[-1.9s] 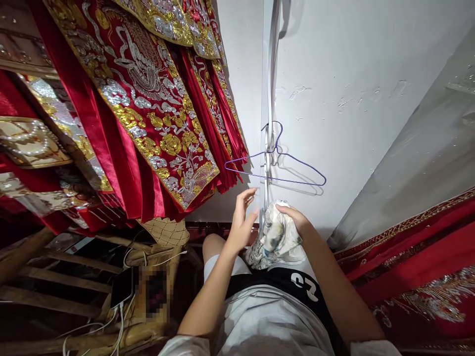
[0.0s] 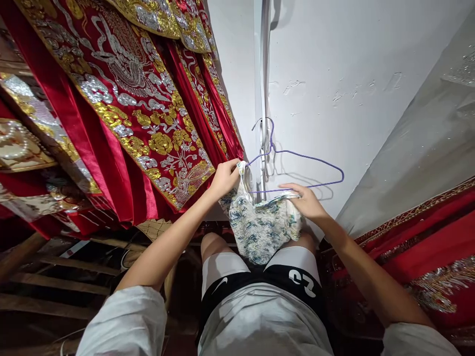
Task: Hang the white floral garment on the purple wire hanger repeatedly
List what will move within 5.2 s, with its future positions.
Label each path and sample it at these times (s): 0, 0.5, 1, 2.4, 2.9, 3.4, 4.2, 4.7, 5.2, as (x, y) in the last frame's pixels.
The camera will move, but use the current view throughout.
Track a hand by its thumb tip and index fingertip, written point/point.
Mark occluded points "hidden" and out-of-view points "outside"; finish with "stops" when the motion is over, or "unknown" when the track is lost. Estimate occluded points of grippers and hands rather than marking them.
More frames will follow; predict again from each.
white floral garment: (263, 222) (279, 210) (272, 206) (237, 267) (233, 235) (267, 213) (255, 209) (263, 205) (265, 205)
purple wire hanger: (281, 168) (272, 166) (269, 164) (236, 214) (241, 181) (265, 168) (261, 167) stops
left hand: (241, 165)/(243, 173) (227, 164)/(225, 164) (227, 170)/(225, 174) (262, 206)/(256, 204) (223, 186)/(233, 173) unknown
right hand: (288, 198)/(282, 186) (317, 179)/(316, 187) (327, 178)/(306, 186) (272, 192)/(270, 190) (293, 152)/(291, 158) (328, 169)/(323, 170) (263, 223)/(264, 236) (257, 228)/(261, 240) (261, 221)/(264, 232)

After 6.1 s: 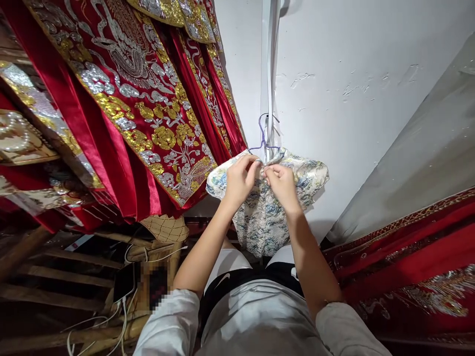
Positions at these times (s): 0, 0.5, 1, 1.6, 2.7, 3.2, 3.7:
white floral garment: (266, 206) (271, 201) (275, 227) (268, 220) (268, 214) (277, 201) (276, 205)
purple wire hanger: (265, 153) (265, 153) (265, 153) (265, 153) (276, 161) (266, 156) (263, 157)
left hand: (255, 160)/(258, 162) (227, 196)/(226, 202) (277, 213)/(277, 217) (251, 224)/(240, 231) (236, 170)/(244, 164) (232, 160)/(233, 160) (244, 155)/(242, 153)
right hand: (263, 171)/(264, 179) (271, 208)/(272, 216) (281, 199)/(272, 212) (276, 187)/(271, 178) (298, 182)/(298, 164) (311, 164)/(317, 172) unknown

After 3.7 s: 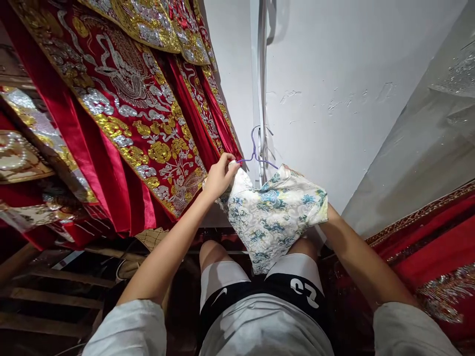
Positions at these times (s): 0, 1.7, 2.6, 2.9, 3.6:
white floral garment: (272, 214) (265, 214) (265, 211) (256, 212) (262, 211)
purple wire hanger: (256, 167) (292, 167) (261, 172) stops
left hand: (239, 165)/(237, 163) (218, 184)/(233, 181) (248, 233)/(242, 225) (242, 238)/(229, 232) (261, 238)/(262, 243)

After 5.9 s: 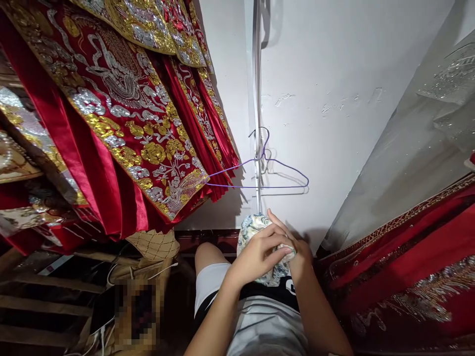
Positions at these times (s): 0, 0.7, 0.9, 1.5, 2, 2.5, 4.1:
white floral garment: (260, 237) (277, 244) (269, 238) (257, 241) (256, 236) (259, 234) (290, 212)
purple wire hanger: (260, 173) (260, 173) (260, 173) (260, 173) (260, 173) (272, 183) (289, 160)
left hand: (288, 248)/(291, 252) (247, 269)/(247, 264) (268, 268)/(268, 241) (244, 243)/(245, 246) (223, 232)/(216, 233) (230, 186)/(234, 188) (243, 163)/(246, 158)
right hand: (267, 228)/(259, 225) (284, 217)/(273, 206) (271, 219)/(256, 205) (279, 196)/(271, 194) (287, 201)/(276, 197) (288, 213)/(275, 209) unknown

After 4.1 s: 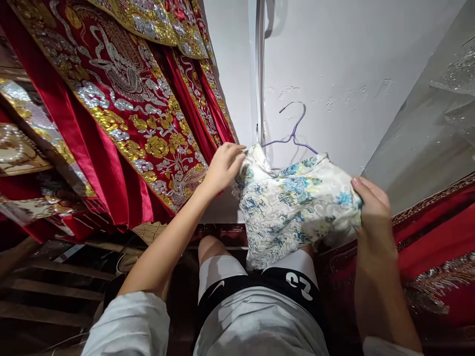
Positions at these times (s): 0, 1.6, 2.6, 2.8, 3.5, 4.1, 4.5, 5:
white floral garment: (291, 206) (244, 200) (248, 210) (248, 209) (263, 199) (257, 211) (254, 204) (262, 211)
purple wire hanger: (291, 153) (254, 144) (254, 166) stops
left hand: (244, 157)/(248, 152) (202, 195)/(224, 192) (239, 229)/(238, 227) (237, 229)/(237, 227) (260, 229)/(261, 232) (247, 192)/(246, 184) (204, 170)/(209, 172) (232, 204)/(233, 206)

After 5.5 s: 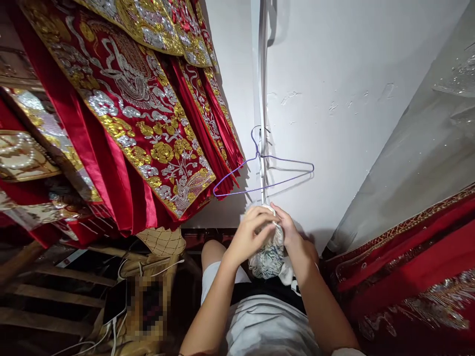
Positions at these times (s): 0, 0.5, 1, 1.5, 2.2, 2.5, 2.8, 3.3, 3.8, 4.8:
white floral garment: (269, 252) (255, 234) (260, 232) (256, 229) (256, 223) (260, 224) (264, 218) (267, 212) (265, 210) (252, 281)
purple wire hanger: (261, 172) (261, 172) (261, 172) (261, 172) (269, 175) (263, 173) (264, 169) (261, 169) (253, 164) (247, 212)
left hand: (275, 226)/(279, 221) (237, 246)/(226, 247) (239, 264)/(241, 262) (218, 218)/(217, 215) (234, 179)/(237, 174) (234, 179)/(237, 171) (233, 179)/(230, 168) (211, 185)/(209, 187) (233, 199)/(231, 197) (265, 213)/(261, 216)

